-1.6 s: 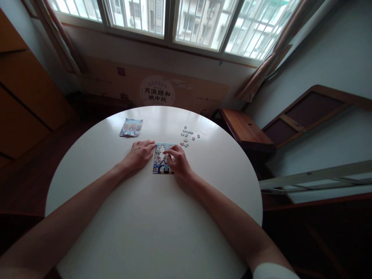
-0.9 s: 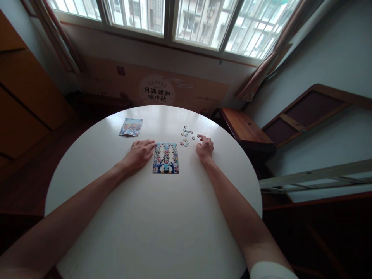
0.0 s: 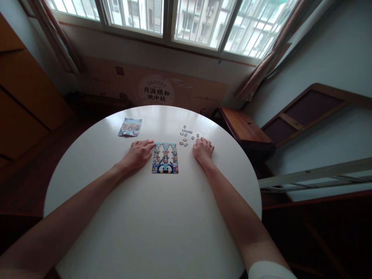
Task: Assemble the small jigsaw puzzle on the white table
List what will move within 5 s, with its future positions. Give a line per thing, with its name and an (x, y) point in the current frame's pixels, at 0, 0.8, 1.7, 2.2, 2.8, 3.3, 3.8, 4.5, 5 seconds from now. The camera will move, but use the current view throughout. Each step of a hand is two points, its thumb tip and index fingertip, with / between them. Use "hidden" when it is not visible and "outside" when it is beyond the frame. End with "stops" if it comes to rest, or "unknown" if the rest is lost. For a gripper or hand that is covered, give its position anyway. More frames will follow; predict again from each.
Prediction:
left hand: (153, 150)/(157, 145) (153, 150)/(157, 145) (153, 150)/(157, 145) (152, 150)/(157, 145) (151, 147)/(154, 140) (146, 142)/(146, 153) (144, 145)/(145, 154) (140, 143)/(144, 135) (143, 145)/(148, 141)
right hand: (197, 144)/(196, 141) (196, 144)/(196, 141) (196, 144)/(195, 141) (196, 144)/(196, 140) (201, 141)/(201, 131) (201, 141)/(197, 136) (200, 140)/(197, 135) (201, 138)/(198, 134) (202, 144)/(200, 136)

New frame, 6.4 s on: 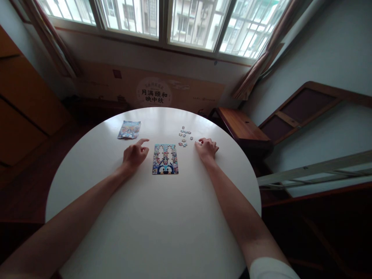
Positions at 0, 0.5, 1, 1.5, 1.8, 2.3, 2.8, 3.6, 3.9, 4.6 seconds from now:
small jigsaw piece: (199, 142) (197, 144) (175, 147) (169, 159) stops
left hand: (144, 149)/(147, 141) (145, 149)/(148, 144) (146, 150)/(149, 147) (157, 154)/(157, 152) (157, 156)/(157, 155) (157, 156)/(157, 156) (157, 156)/(157, 155) (155, 154)/(157, 154) (153, 151)/(155, 149) (154, 152)/(155, 149)
right hand: (197, 143)/(199, 142) (197, 143)/(200, 146) (177, 146)/(178, 148) (167, 160)/(170, 161) (168, 160)/(171, 161) (169, 159)/(171, 161) (169, 161)/(170, 161) (186, 146)/(181, 148) (188, 147)/(186, 151) (187, 148)/(185, 152)

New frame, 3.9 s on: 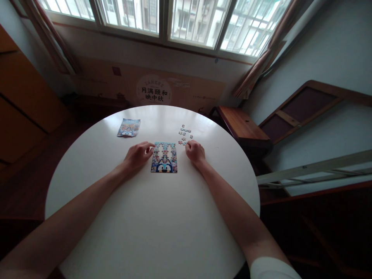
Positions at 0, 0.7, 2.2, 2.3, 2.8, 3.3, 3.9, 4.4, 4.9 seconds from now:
small jigsaw piece: (180, 143) (180, 143) (180, 145) (180, 145) (179, 142) (161, 154) (160, 156) stops
right hand: (188, 145)/(186, 149) (187, 146)/(185, 150) (181, 147)/(181, 146) (181, 147)/(181, 147) (180, 143)/(179, 141) (161, 155)/(159, 154) (161, 157)/(158, 154) (162, 157)/(158, 158) (164, 157)/(159, 159)

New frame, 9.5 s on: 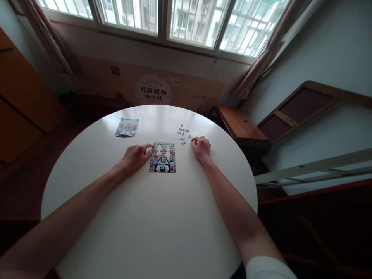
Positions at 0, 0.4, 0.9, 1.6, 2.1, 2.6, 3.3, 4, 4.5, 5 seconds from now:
small jigsaw piece: (188, 131) (188, 131) (188, 131) (188, 131) (188, 131) (188, 132) (169, 153) stops
right hand: (194, 142)/(191, 142) (194, 142)/(191, 142) (195, 142)/(193, 137) (193, 143)/(191, 137) (191, 138)/(192, 134) (189, 134)/(190, 133) (169, 154)/(168, 154) (168, 158)/(167, 156) stops

